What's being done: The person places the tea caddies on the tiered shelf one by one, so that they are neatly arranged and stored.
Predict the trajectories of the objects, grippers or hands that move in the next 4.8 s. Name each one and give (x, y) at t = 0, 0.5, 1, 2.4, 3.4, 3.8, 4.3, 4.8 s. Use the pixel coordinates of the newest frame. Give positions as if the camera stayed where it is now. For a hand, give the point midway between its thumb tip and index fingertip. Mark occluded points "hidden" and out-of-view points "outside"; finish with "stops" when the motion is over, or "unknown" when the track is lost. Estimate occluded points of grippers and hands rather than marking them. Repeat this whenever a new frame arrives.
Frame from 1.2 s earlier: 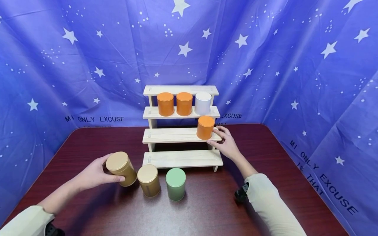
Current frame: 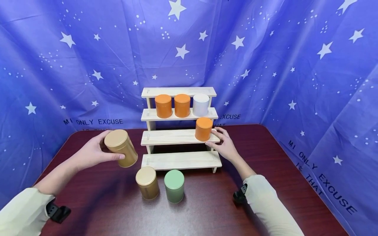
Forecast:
gold tea caddy: (122, 148) (129, 141) (136, 138) (160, 126) (174, 123) (179, 124) (182, 125) (183, 125)
left hand: (124, 146) (131, 140) (140, 137) (164, 123) (178, 119) (183, 120) (187, 121) (188, 122)

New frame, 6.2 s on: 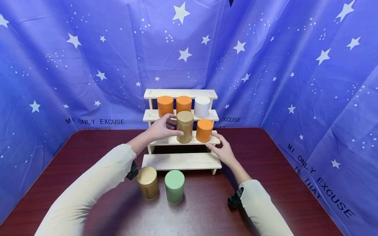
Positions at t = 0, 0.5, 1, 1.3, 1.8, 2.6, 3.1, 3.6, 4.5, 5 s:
gold tea caddy: (148, 183) (148, 183) (148, 183) (148, 183) (148, 183) (148, 183) (148, 182) (148, 183) (142, 166) (137, 154)
left hand: (182, 125) (172, 128) (160, 134) (156, 142) (153, 157) (153, 176) (153, 181) (154, 182) (147, 166) (141, 152)

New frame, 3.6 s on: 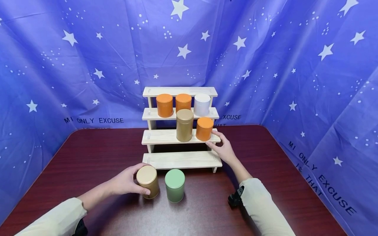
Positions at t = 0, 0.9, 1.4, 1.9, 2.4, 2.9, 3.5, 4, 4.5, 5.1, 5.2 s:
gold tea caddy: (148, 182) (142, 166) (137, 154) (139, 143) (147, 134) (152, 128) (158, 126) (161, 125) stops
left hand: (154, 181) (146, 165) (141, 152) (142, 140) (150, 130) (156, 124) (162, 121) (166, 121) (167, 120) stops

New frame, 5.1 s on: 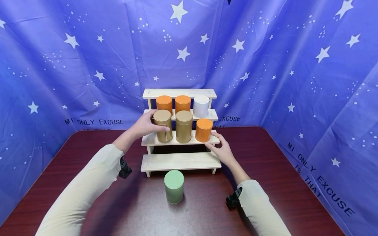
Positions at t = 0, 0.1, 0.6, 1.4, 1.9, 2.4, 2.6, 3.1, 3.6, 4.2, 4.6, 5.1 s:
left hand: (168, 121) (168, 121) (168, 121) (166, 123) (160, 124) (151, 132) (152, 136) (158, 148) (164, 161) (170, 173) (173, 180) (179, 187)

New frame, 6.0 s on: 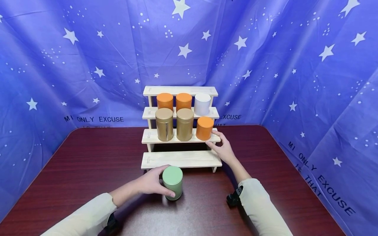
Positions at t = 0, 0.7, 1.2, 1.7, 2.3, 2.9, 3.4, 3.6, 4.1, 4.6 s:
green tea caddy: (173, 183) (168, 172) (165, 162) (161, 154) (161, 150) (162, 150) (163, 151) stops
left hand: (179, 185) (174, 173) (171, 162) (168, 154) (167, 149) (168, 149) (169, 149) (169, 149) (170, 150) (167, 151)

